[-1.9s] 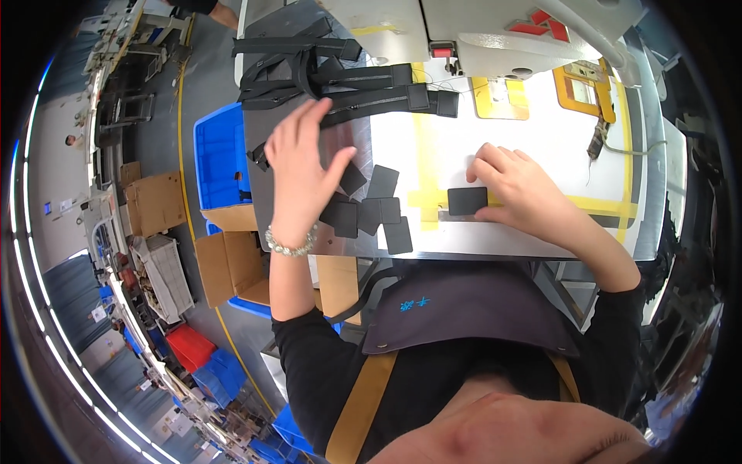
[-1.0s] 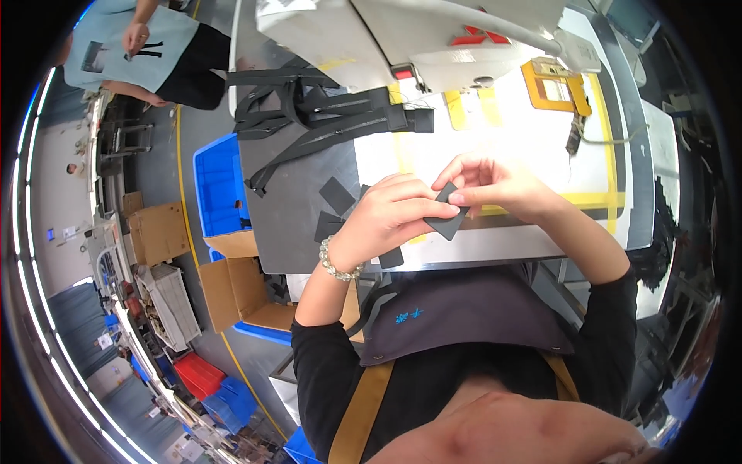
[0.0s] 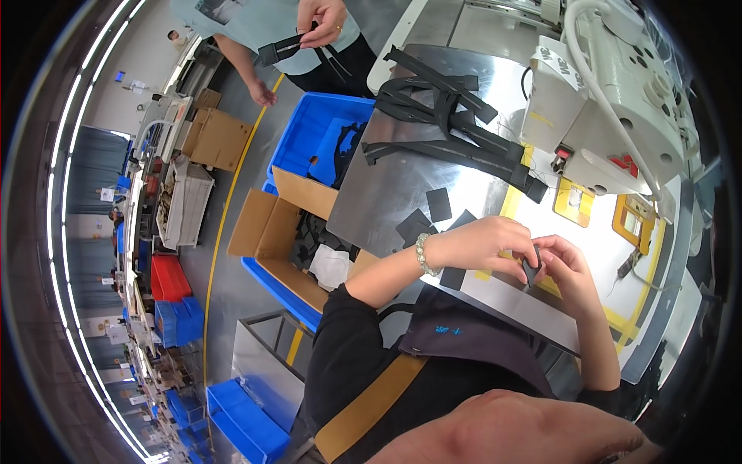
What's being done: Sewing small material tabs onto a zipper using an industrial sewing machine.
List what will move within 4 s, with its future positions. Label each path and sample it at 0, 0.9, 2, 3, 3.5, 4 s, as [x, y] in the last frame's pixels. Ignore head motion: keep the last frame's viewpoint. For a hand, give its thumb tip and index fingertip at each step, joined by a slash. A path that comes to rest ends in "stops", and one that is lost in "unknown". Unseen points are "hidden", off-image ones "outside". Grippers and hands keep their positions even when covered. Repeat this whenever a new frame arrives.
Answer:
small black rectangular tab: [531, 267] [533, 261] [556, 248] [541, 241] [539, 236] [538, 232]
left hand: [520, 286]/[528, 267] [524, 268]/[529, 257] [543, 276]/[540, 262] [537, 248]/[524, 216] [534, 237]/[520, 206] [533, 233]/[520, 201]
right hand: [540, 258]/[531, 246] [531, 279]/[530, 236] [555, 276]/[564, 239] [537, 260]/[558, 238] [542, 249]/[563, 230] [541, 246]/[548, 233]

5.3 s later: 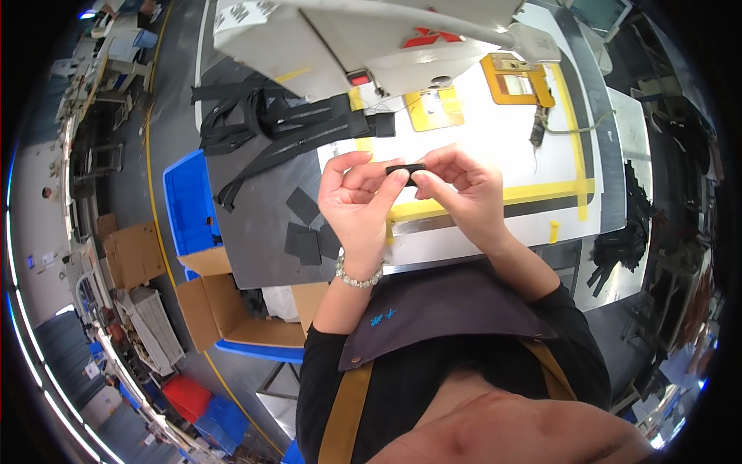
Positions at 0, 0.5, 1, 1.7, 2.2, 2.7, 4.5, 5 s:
small black rectangular tab: [406, 172] [412, 175] [417, 176] [416, 177] [418, 180] [422, 186] [430, 164] [424, 141]
left hand: [400, 174]/[367, 152] [412, 180]/[410, 172] [415, 179]/[412, 175] [414, 178]/[410, 181] [415, 174]/[405, 187] [419, 190]/[407, 188] [428, 155]/[425, 158] [426, 134]/[424, 132]
right hand: [417, 178]/[417, 167] [423, 180]/[424, 170] [427, 178]/[429, 170] [427, 178]/[428, 170] [429, 172]/[431, 173] [430, 193]/[438, 189] [436, 170]/[441, 159] [440, 154]/[440, 150]

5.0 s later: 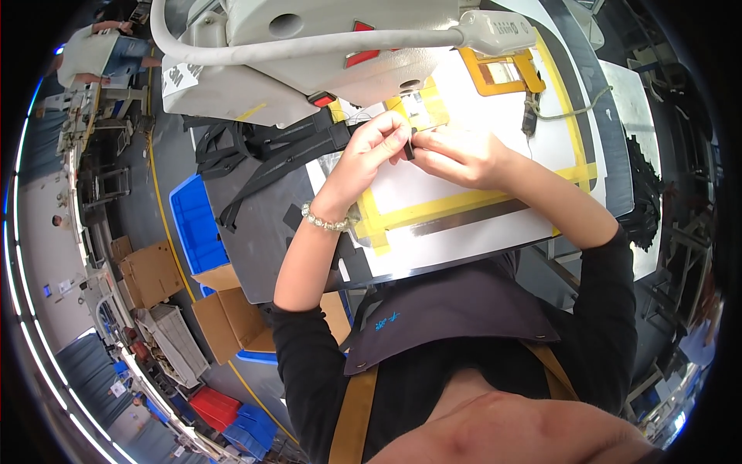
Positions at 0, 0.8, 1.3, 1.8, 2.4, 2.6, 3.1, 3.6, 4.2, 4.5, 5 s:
small black rectangular tab: [409, 145] [406, 106] [411, 107] [413, 107] stops
left hand: [409, 138]/[408, 135] [390, 131]/[401, 115] [399, 129]/[406, 116] [400, 129]/[406, 116] stops
right hand: [428, 156]/[426, 152] [433, 125]/[421, 114] [435, 133]/[426, 120] [440, 141]/[431, 129] [442, 141]/[437, 130] [446, 136]/[440, 125] [443, 138]/[437, 129] [441, 136]/[437, 127] [449, 138]/[437, 124] [445, 136]/[439, 125] [445, 134]/[437, 118]

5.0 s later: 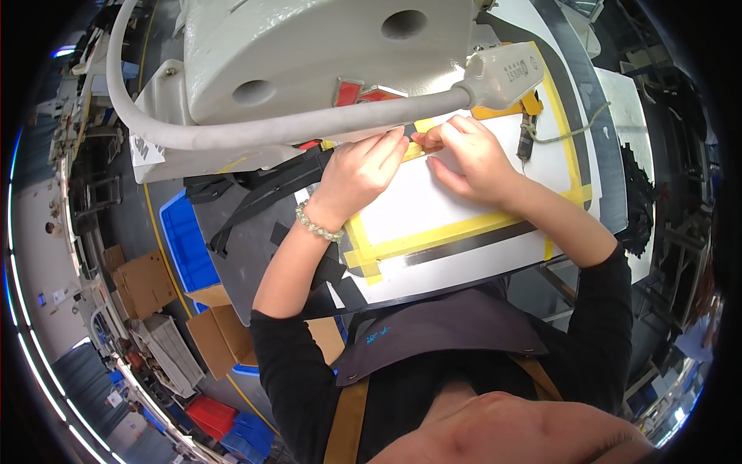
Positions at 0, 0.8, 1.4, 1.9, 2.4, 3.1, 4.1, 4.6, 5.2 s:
small black rectangular tab: [408, 131] [401, 134] [405, 130] [404, 133] [408, 134] [392, 134] [404, 141] [399, 140] [393, 139]
left hand: [395, 153]/[402, 139] [383, 157]/[390, 141] [388, 158]/[398, 139] [384, 152]/[389, 139] [392, 145]/[393, 140] [394, 147]/[394, 141] [401, 163]/[409, 143] [412, 162]/[428, 148] [403, 164]/[416, 149]
right hand: [436, 159]/[429, 144] [435, 159]/[420, 141] [433, 160]/[417, 144] [433, 159]/[419, 145] [448, 132]/[445, 127] [437, 149]/[418, 135] [434, 149]/[426, 140] [451, 129]/[448, 121] [447, 131]/[447, 123]

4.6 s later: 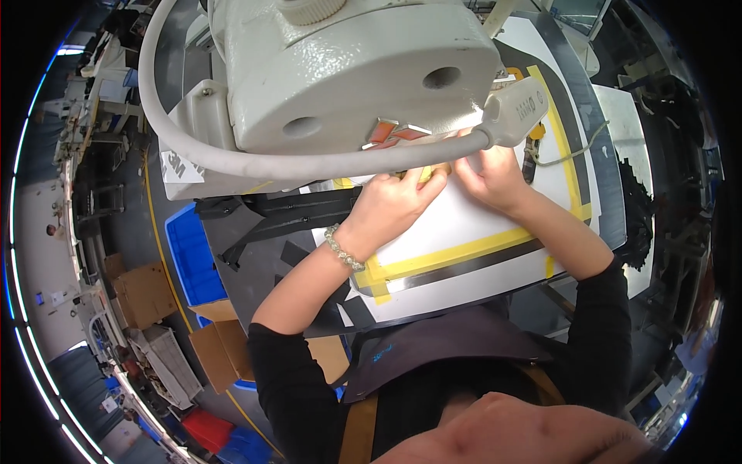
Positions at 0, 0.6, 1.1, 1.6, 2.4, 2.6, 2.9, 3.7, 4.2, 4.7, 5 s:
long black zipper: hidden hidden hidden hidden hidden hidden [642, 239] [653, 305] [541, 221] [481, 272] [466, 224]
left hand: [423, 185]/[438, 171] [414, 186]/[427, 172] [416, 186]/[430, 173] [396, 233]/[412, 224] [359, 222]/[370, 212] [345, 217]/[354, 207] [360, 209]/[367, 200] [521, 286]/[547, 218] [508, 265]/[523, 254] [474, 231]/[475, 220] [405, 202]/[413, 195]
right hand: [461, 154]/[459, 146] [457, 155]/[457, 147] [456, 157]/[455, 148] [616, 195]/[620, 192] [623, 240]/[626, 243] [632, 229]/[640, 234] [640, 235]/[640, 237] [681, 292]/[673, 278] [589, 174]/[581, 169] [475, 242]/[455, 241] [520, 242]/[496, 225]

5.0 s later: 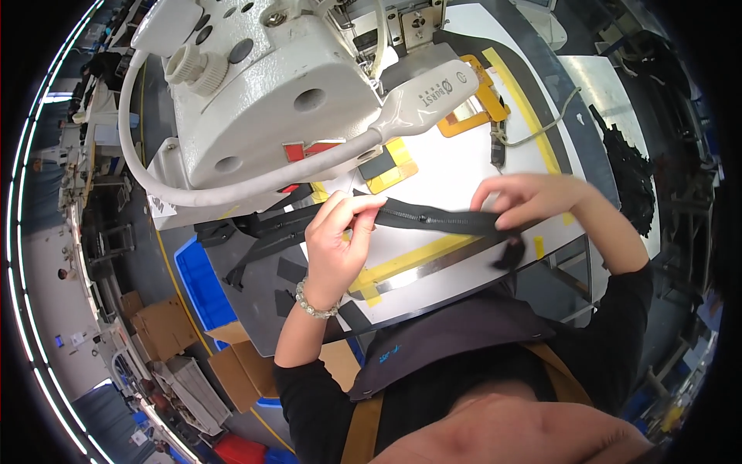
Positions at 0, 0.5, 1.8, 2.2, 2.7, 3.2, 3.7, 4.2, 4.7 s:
long black zipper: [438, 219] [451, 157] [461, 154] [413, 144] [414, 153] [408, 157] [408, 156] [411, 156] [402, 153]
left hand: [375, 208]/[381, 200] [391, 205]/[407, 182] [384, 186]/[395, 168] [374, 182]/[388, 160] [401, 204]/[405, 181] [404, 203]/[406, 176] [407, 200]/[408, 170] stops
right hand: [497, 227]/[473, 215] [508, 153]/[486, 128] [530, 140]/[504, 127] [492, 118]/[479, 107] [443, 149]/[419, 131] [447, 143]/[419, 147] [446, 138]/[421, 144] [443, 141]/[423, 144] [442, 147]/[416, 141]

